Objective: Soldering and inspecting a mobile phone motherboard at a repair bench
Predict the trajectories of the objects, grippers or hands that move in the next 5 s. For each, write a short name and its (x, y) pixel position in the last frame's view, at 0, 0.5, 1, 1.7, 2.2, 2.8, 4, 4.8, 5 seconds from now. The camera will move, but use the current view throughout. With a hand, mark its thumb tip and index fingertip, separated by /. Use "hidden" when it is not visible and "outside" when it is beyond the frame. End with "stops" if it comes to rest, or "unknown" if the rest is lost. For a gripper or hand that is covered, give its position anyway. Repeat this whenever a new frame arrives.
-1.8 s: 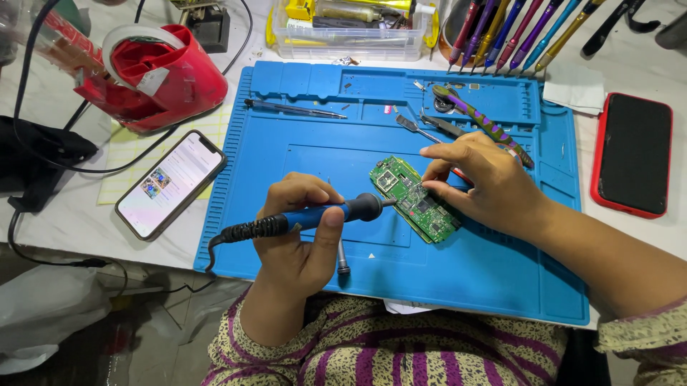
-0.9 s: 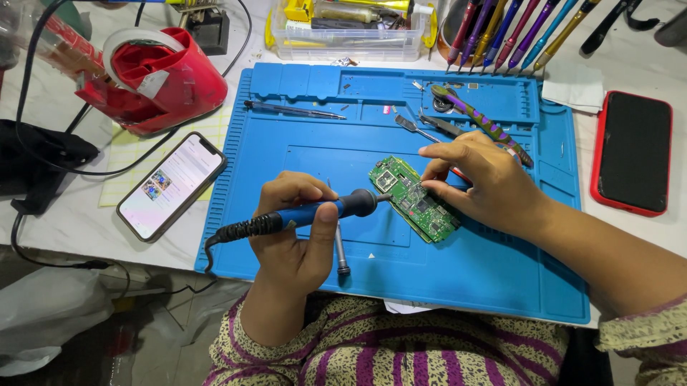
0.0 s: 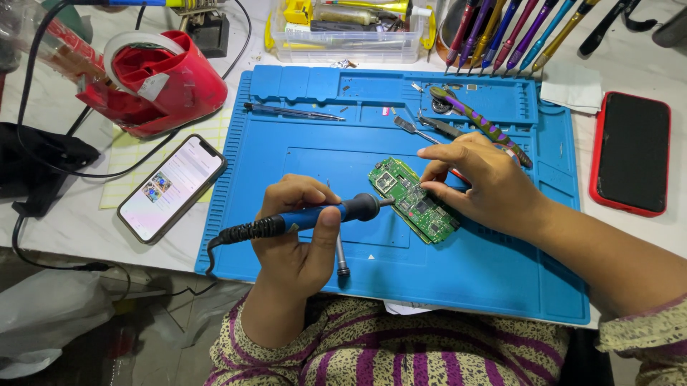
blue soldering iron: (307, 218) (301, 216) (295, 214) (286, 203) (291, 204) (295, 202) stops
left hand: (330, 209)/(319, 204) (324, 206)/(316, 201) (317, 200)/(309, 196) (302, 187)/(295, 188) (308, 190)/(301, 191) (321, 194)/(301, 194) (313, 193)/(296, 198) (332, 195)/(312, 202) (327, 192)/(308, 199)

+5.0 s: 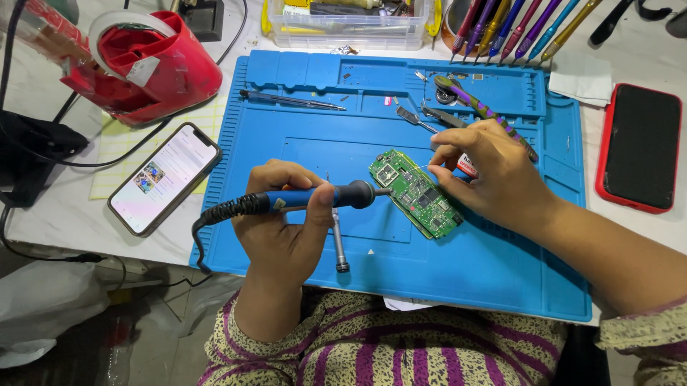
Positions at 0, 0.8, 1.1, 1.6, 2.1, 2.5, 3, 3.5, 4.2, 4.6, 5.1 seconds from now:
blue soldering iron: (297, 199) (296, 200) (301, 201) (295, 207) (301, 201) (298, 203) (293, 203) (291, 200) (305, 200) (311, 195) (303, 207)
thin solder wire: (423, 167) (427, 161) (426, 160) (426, 161) (425, 160) (425, 162) (425, 161) (424, 160) (427, 154) stops
left hand: (328, 185)/(308, 193) (322, 183)/(304, 192) (332, 186)/(312, 193) (321, 192)/(302, 198) (332, 187)/(311, 194) (329, 189)/(312, 194) (320, 186)/(302, 194) (313, 186)/(297, 192) (335, 194)/(312, 195) (339, 189)/(317, 187) (325, 196)/(310, 196)
right hand: (433, 164)/(431, 138) (438, 156)/(437, 129) (438, 157)/(437, 130) (438, 158)/(435, 129) (436, 158)/(435, 130) (436, 158)/(434, 131) (437, 159)/(435, 133) (435, 157)/(436, 131) (441, 153)/(440, 127) stops

